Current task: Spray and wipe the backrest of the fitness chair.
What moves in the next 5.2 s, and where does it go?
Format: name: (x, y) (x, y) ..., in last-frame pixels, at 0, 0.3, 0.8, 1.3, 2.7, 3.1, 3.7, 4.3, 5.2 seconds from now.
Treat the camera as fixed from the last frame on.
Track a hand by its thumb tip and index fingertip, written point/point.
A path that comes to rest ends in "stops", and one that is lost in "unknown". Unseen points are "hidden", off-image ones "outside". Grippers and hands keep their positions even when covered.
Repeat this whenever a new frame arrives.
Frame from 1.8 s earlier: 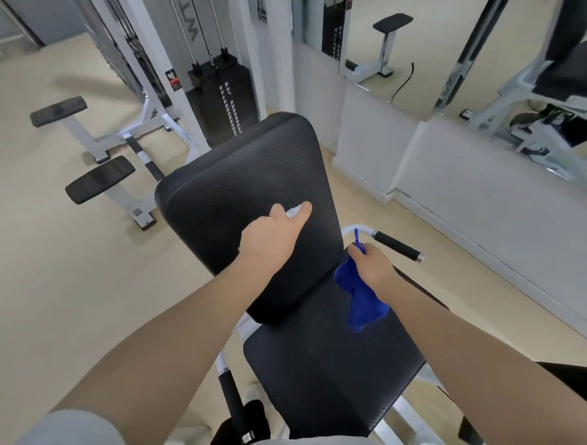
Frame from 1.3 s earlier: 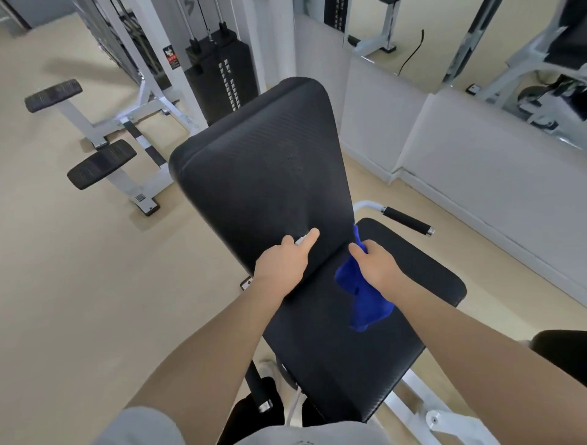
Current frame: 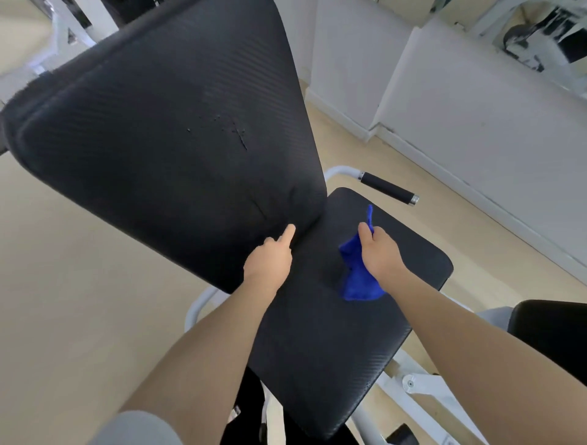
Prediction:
small clear spray bottle with white nozzle: hidden (264, 230) (166, 58) (187, 65) (29, 165) (8, 176) (40, 185) (58, 208) (81, 230)
blue towel: (360, 268) (326, 246) (220, 54) (223, 56) (183, 96) (97, 114) (117, 109) (104, 185) (111, 211)
left hand: (284, 246)/(287, 221) (272, 237)/(264, 197) (156, 76)/(151, 19) (178, 82)/(169, 18) (29, 172)/(27, 110) (69, 187)/(7, 102) (86, 196)/(17, 109) (90, 200)/(23, 141) (111, 227)/(90, 211)
right hand: (362, 224)/(363, 245) (329, 228)/(323, 220) (206, 9)/(217, 4) (223, 54)/(225, 22) (187, 81)/(169, 49) (112, 116)/(84, 74) (126, 113)/(111, 72) (120, 200)/(91, 170) (126, 208)/(101, 201)

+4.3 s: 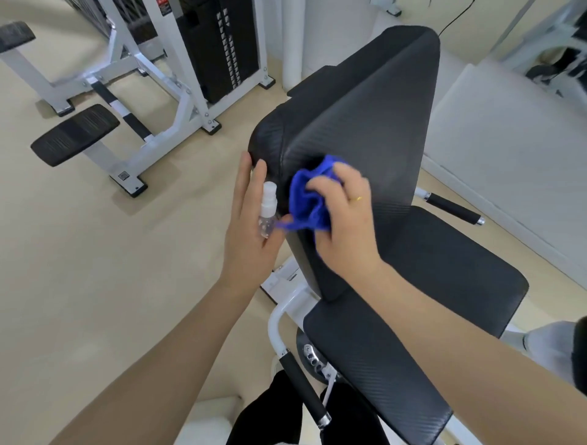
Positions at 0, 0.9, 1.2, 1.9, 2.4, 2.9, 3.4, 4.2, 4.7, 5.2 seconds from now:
small clear spray bottle with white nozzle: (268, 213) (270, 232) (284, 247) (292, 250) (289, 253) (300, 258) (312, 262) (381, 248) (384, 235) (374, 246)
blue towel: (310, 195) (307, 217) (354, 185) (330, 226) (331, 237) (335, 236) (370, 196) (407, 183) (401, 195) (386, 184)
left hand: (287, 207)/(259, 156) (290, 231)/(280, 216) (292, 235)/(285, 220) (307, 242)/(288, 220) (303, 245)/(290, 239) (313, 251)/(303, 240) (322, 257)/(310, 251) (389, 250)/(392, 239) (393, 240)/(395, 232) (383, 249)/(388, 241)
right hand: (316, 208)/(307, 182) (317, 215)/(302, 209) (360, 189)/(353, 161) (344, 234)/(330, 216) (346, 242)/(330, 230) (351, 235)/(334, 227) (385, 194)/(377, 168) (412, 170)/(415, 157) (414, 183)/(415, 169) (390, 200)/(383, 181)

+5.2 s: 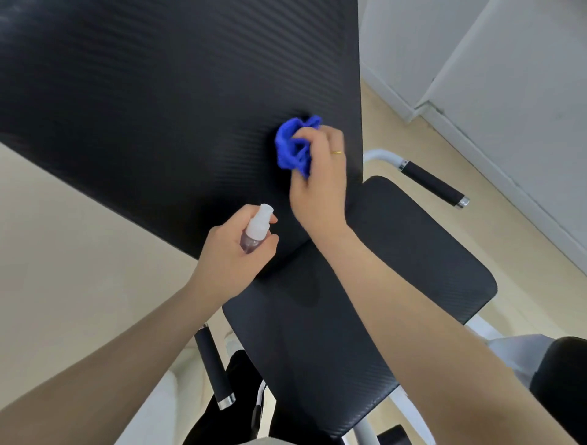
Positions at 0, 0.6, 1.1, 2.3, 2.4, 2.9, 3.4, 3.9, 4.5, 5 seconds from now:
small clear spray bottle with white nozzle: (256, 231) (165, 260) (125, 237) (149, 244) (151, 244) (174, 251) (177, 257) (217, 276) (285, 240) (300, 234)
blue towel: (294, 145) (192, 227) (181, 220) (230, 268) (217, 258) (234, 268) (253, 285) (277, 266) (315, 245) (341, 214)
left hand: (273, 235)/(274, 226) (184, 262)/(180, 264) (150, 227)/(147, 233) (168, 244)/(159, 254) (176, 245)/(162, 252) (196, 252)/(185, 252) (198, 254)/(187, 261) (231, 277)/(219, 286) (298, 243)/(282, 248) (313, 235)/(297, 242)
right hand: (299, 169)/(292, 141) (206, 232)/(185, 215) (190, 226)/(179, 202) (251, 253)/(261, 237) (237, 237)/(242, 223) (255, 257)/(260, 240) (271, 270)/(277, 261) (291, 245)/(294, 245) (323, 224)/(328, 220) (355, 193)/(359, 182)

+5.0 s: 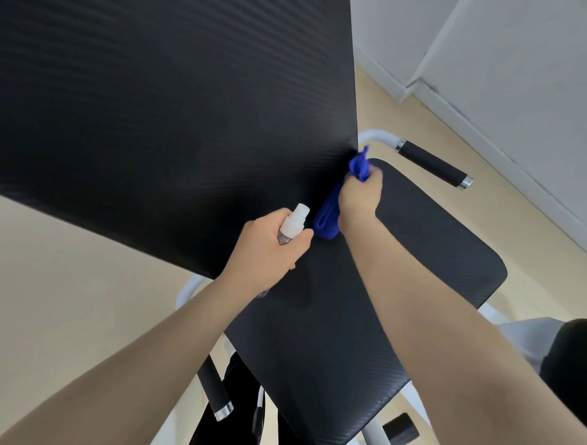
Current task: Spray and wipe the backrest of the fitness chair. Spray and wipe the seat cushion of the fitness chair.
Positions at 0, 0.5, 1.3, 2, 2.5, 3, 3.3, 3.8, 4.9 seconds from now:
small clear spray bottle with white nozzle: (291, 228) (276, 227) (188, 278) (134, 264) (139, 263) (144, 265) (152, 271) (195, 291) (366, 285)
blue towel: (336, 202) (331, 158) (268, 214) (291, 208) (239, 228) (212, 260) (256, 275) (295, 258) (478, 309)
left hand: (306, 227)/(288, 237) (291, 228)/(278, 239) (205, 270)/(193, 288) (164, 249)/(148, 257) (167, 252)/(150, 256) (170, 255)/(153, 261) (167, 266)/(167, 273) (207, 290)/(213, 293) (404, 245)/(390, 258)
right hand: (350, 177)/(354, 166) (338, 153)/(338, 126) (273, 210)/(262, 194) (301, 183)/(306, 168) (257, 191)/(267, 180) (223, 227)/(230, 216) (271, 246)/(285, 236) (312, 234)/(318, 221) (502, 285)/(499, 282)

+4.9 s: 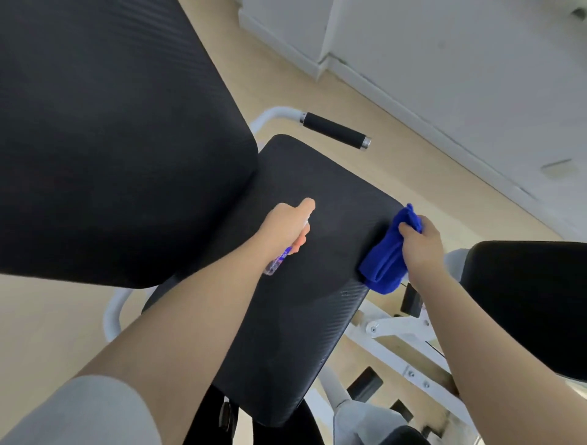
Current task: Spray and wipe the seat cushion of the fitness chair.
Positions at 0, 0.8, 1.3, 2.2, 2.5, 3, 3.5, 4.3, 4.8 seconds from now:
small clear spray bottle with white nozzle: (282, 255) (202, 315) (246, 228) (251, 226) (251, 225) (252, 223) (263, 218) (296, 243) (261, 254)
blue towel: (389, 253) (333, 232) (318, 195) (300, 153) (269, 193) (301, 181) (343, 189) (377, 214) (354, 221)
left hand: (310, 209)/(299, 224) (242, 257)/(226, 288) (250, 226)/(236, 192) (253, 227)/(243, 194) (254, 229)/(244, 196) (254, 226)/(243, 192) (264, 222)/(261, 195) (302, 252)/(293, 207) (266, 256)/(260, 243)
right hand: (403, 227)/(400, 225) (338, 222)/(340, 203) (328, 191)/(320, 176) (310, 145)/(305, 131) (281, 201)/(265, 186) (316, 189)/(305, 172) (349, 187)/(342, 170) (382, 215)/(375, 197) (360, 218)/(357, 200)

